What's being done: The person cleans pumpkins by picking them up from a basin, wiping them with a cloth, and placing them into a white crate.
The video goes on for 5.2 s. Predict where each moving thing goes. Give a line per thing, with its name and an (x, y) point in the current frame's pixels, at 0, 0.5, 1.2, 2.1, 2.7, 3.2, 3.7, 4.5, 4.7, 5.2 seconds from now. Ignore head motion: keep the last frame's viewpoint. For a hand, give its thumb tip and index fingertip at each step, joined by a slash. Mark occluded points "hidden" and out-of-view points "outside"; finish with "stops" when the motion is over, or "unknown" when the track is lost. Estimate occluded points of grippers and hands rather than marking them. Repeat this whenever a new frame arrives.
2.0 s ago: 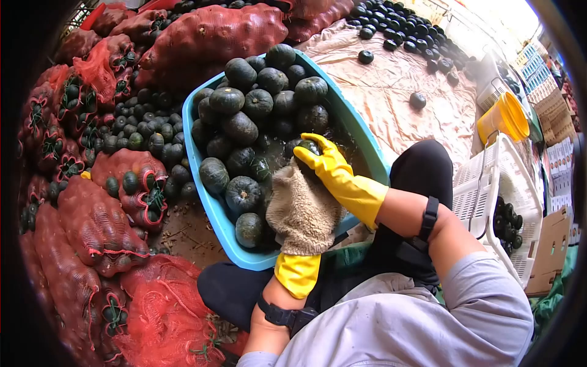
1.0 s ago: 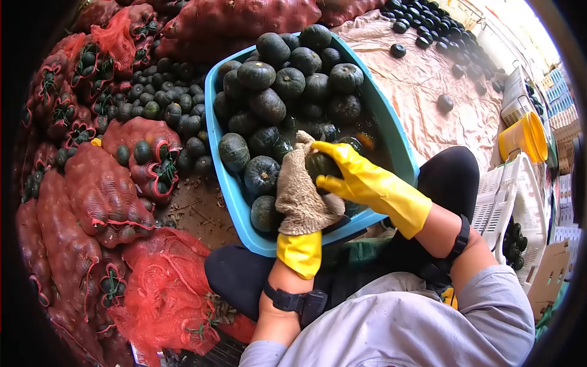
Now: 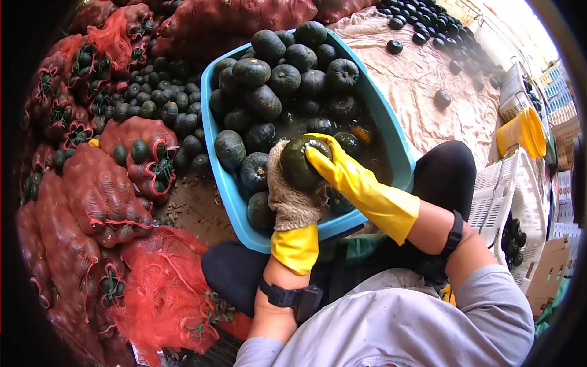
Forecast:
beige wiping cloth: (292, 197) (284, 187) (292, 188) (307, 193) (296, 189) (303, 194) (298, 194) (281, 187) (288, 188) (297, 188)
dark green pumpkin: (305, 163) (325, 164) hidden hidden hidden hidden hidden hidden hidden hidden
green pumpkin with orange patch: hidden hidden hidden (320, 152) (310, 172) (317, 150) (311, 161) (312, 179) (314, 163) (307, 151)
left hand: (330, 163)/(311, 139) (320, 160)/(309, 144) (312, 175)/(302, 148) (335, 169)/(315, 144) (333, 170)/(304, 137) (339, 162)/(313, 143) (325, 162)/(308, 145) (322, 176)/(314, 153) (319, 167)/(310, 152) (298, 151)/(295, 136)
right hand: (318, 171)/(303, 150) (345, 137)/(312, 143) (386, 127)/(380, 102) (306, 156)/(310, 138) (309, 170)/(303, 145) (313, 150)/(315, 122) (307, 173)/(315, 142) (311, 198)/(306, 156) (315, 166)/(307, 145) (298, 167)/(309, 138)

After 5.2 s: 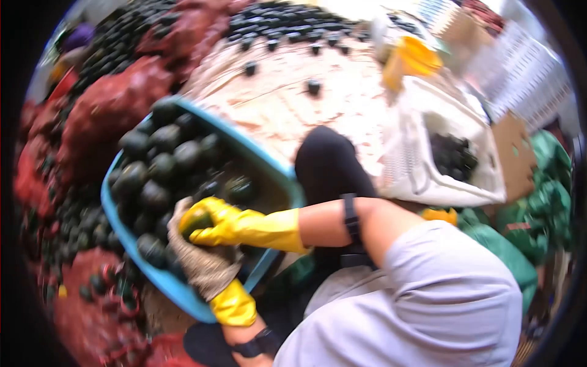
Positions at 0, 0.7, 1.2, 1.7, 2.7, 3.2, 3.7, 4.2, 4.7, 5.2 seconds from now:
beige wiping cloth: (204, 259) (207, 255) (208, 250) (206, 259) (198, 266) (211, 269) (205, 264) stops
dark green pumpkin: (238, 189) (238, 189) (228, 187) (209, 236) (213, 242) (203, 234) (204, 227) (216, 216) hidden hidden
left hand: (183, 231)/(180, 217) (227, 245)/(203, 225) (218, 233)/(204, 225) (233, 228)/(203, 212) (233, 238)/(202, 215) (229, 232)/(194, 216) (213, 231)/(180, 224) (215, 239)/(197, 227) (221, 248)/(198, 226) (235, 228)/(214, 210)
right hand: (195, 241)/(194, 210) (247, 148)/(231, 133) (223, 206)/(211, 186) (205, 252)/(196, 217) (211, 252)/(191, 225) (202, 246)/(195, 214) (216, 244)/(197, 208) (213, 222)/(209, 196) (260, 252)/(239, 233) (213, 267)/(191, 237)

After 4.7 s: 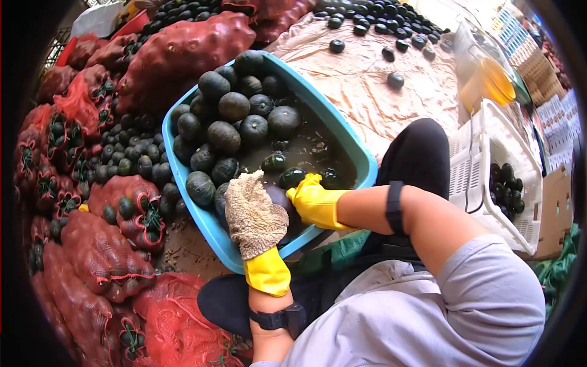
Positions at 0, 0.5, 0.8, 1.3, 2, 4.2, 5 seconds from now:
beige wiping cloth: (253, 214) (256, 209) (250, 203) (259, 217) (259, 214) (263, 197) (259, 208)
dark green pumpkin: hidden (274, 201) (272, 208) (266, 189) (267, 179) hidden hidden
left hand: (276, 203)/(259, 176) (301, 187)/(286, 163) (272, 195)/(268, 180) (282, 182)/(277, 160) (273, 178)/(258, 165) (268, 171)/(267, 166) (288, 182)/(268, 157)
right hand: (308, 221)/(294, 196) (266, 218)/(256, 182) (263, 217)/(258, 183) (259, 190)/(252, 170) (275, 198)/(263, 163) (287, 157)/(283, 147) (256, 183)/(251, 169)

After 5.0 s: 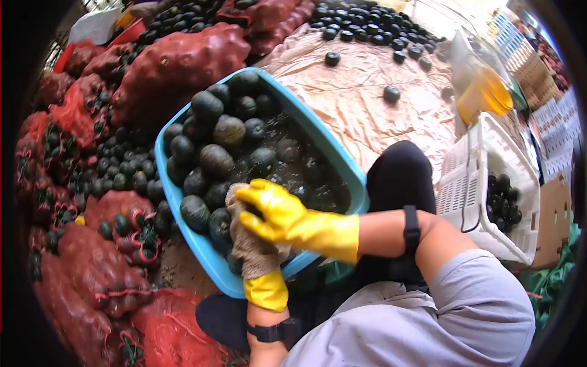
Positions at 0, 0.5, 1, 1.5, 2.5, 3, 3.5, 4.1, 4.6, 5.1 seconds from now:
beige wiping cloth: (252, 240) (236, 241) (246, 249) (252, 234) (246, 233) (251, 227) (244, 220) (244, 240) (246, 239) (245, 244)
dark green pumpkin: (255, 211) (258, 225) (251, 216) (256, 194) (348, 17) hidden hidden hidden hidden hidden
dark green pumpkin: hidden hidden hidden hidden (305, 172) (282, 165) (263, 225) (265, 229) (263, 217) (257, 211)
left hand: (281, 213)/(260, 188) (279, 225)/(247, 201) (264, 208)/(257, 194) (269, 198)/(237, 186) (242, 208)/(238, 195) (258, 206)/(243, 191) (273, 199)/(254, 175) (289, 217)/(265, 193) (279, 218)/(253, 193) (264, 206)/(248, 194)
right hand: (249, 215)/(243, 200) (266, 237)/(245, 204) (258, 231)/(248, 195) (257, 187)/(262, 159) (322, 75)/(309, 70) (274, 177)/(273, 161) (254, 231)/(251, 199) (253, 225)/(242, 200) (256, 217)/(253, 196) (252, 210)/(255, 186)

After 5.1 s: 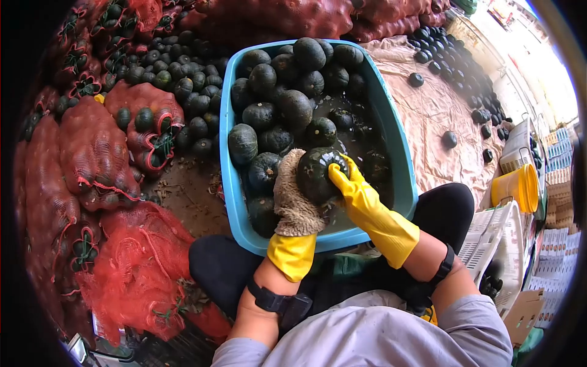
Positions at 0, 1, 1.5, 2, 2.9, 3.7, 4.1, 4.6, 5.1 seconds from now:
beige wiping cloth: (293, 200) (311, 188) (299, 188) (292, 189) (294, 188) (301, 202) (315, 197) (310, 201) (300, 198)
dark green pumpkin: (322, 174) (341, 154) (324, 168) (347, 180) hidden hidden hidden hidden hidden
dark green pumpkin: hidden hidden hidden hidden hidden (322, 184) (335, 186) (333, 174) (325, 175)
left hand: (334, 174)/(324, 154) (332, 168)/(331, 135) (313, 146)/(314, 130) (323, 172)/(316, 161) (307, 175)/(307, 155) (319, 178)/(335, 167) (342, 162)/(350, 149) (330, 158)/(331, 149) (337, 174)/(323, 153)
right hand: (323, 171)/(329, 151) (339, 159)/(347, 137) (335, 163)/(339, 141) (375, 151)/(337, 158) (351, 213)/(352, 186) (315, 194)/(327, 163) (333, 182)/(331, 155) (334, 168)/(335, 147) (328, 186)/(330, 144)

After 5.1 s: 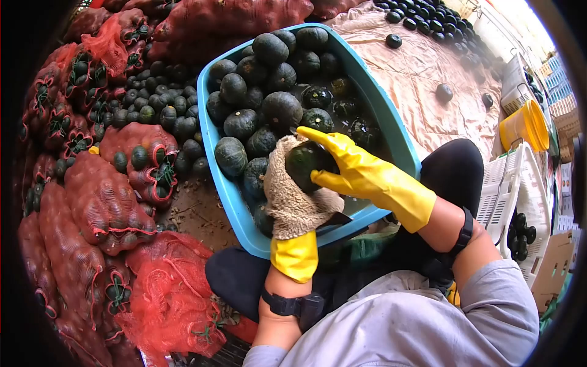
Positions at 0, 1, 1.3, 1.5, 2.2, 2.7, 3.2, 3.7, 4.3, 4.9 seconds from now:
beige wiping cloth: (292, 195) (292, 192) (291, 184) (303, 178) (324, 181) (258, 193) (282, 202) (306, 198) (292, 197) (280, 197)
dark green pumpkin: (311, 166) (321, 179) (380, 80) (446, 6) hidden hidden hidden hidden hidden hidden
dark green pumpkin: hidden hidden hidden hidden hidden (350, 164) (346, 153) (318, 157) (317, 180) (312, 178)
left hand: (322, 162)/(305, 144) (333, 185)/(310, 156) (305, 156)/(310, 141) (336, 153)/(336, 132) (337, 189)/(320, 150) (290, 193)/(279, 158) (301, 180)/(294, 163) (334, 181)/(332, 155) (328, 184)/(296, 145) (324, 186)/(294, 149)
right hand: (316, 176)/(307, 134) (317, 165)/(313, 153) (413, 80)/(377, 80) (397, 80)/(373, 90) (372, 165)/(356, 149) (352, 158)/(347, 134) (334, 173)/(321, 148) (308, 165)/(311, 136) (314, 164)/(304, 146) (319, 184)/(306, 142)

